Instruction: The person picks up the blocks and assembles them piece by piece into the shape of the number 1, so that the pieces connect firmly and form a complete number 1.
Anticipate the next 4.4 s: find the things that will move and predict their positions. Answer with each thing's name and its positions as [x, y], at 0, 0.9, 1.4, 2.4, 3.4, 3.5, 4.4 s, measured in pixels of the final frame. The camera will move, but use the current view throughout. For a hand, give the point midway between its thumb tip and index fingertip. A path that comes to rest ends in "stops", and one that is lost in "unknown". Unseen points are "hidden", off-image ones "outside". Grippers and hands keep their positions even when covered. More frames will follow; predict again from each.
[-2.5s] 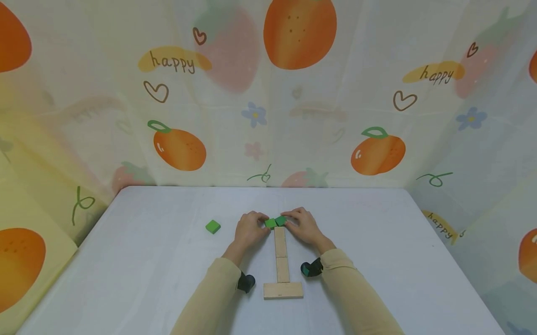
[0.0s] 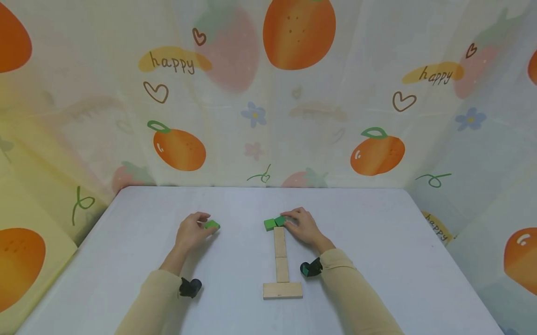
light green cube block: [212, 225] [212, 226] [212, 225] [234, 222] [257, 227] stops
left hand: [208, 221] [208, 226] [208, 225] [230, 223] [253, 228] stops

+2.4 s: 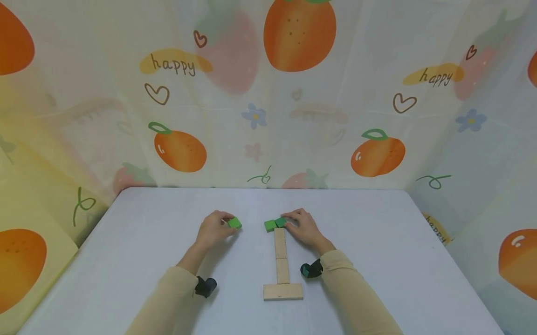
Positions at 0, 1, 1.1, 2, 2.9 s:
light green cube block: [234, 223] [257, 228] [259, 229] stops
left hand: [230, 225] [254, 229] stops

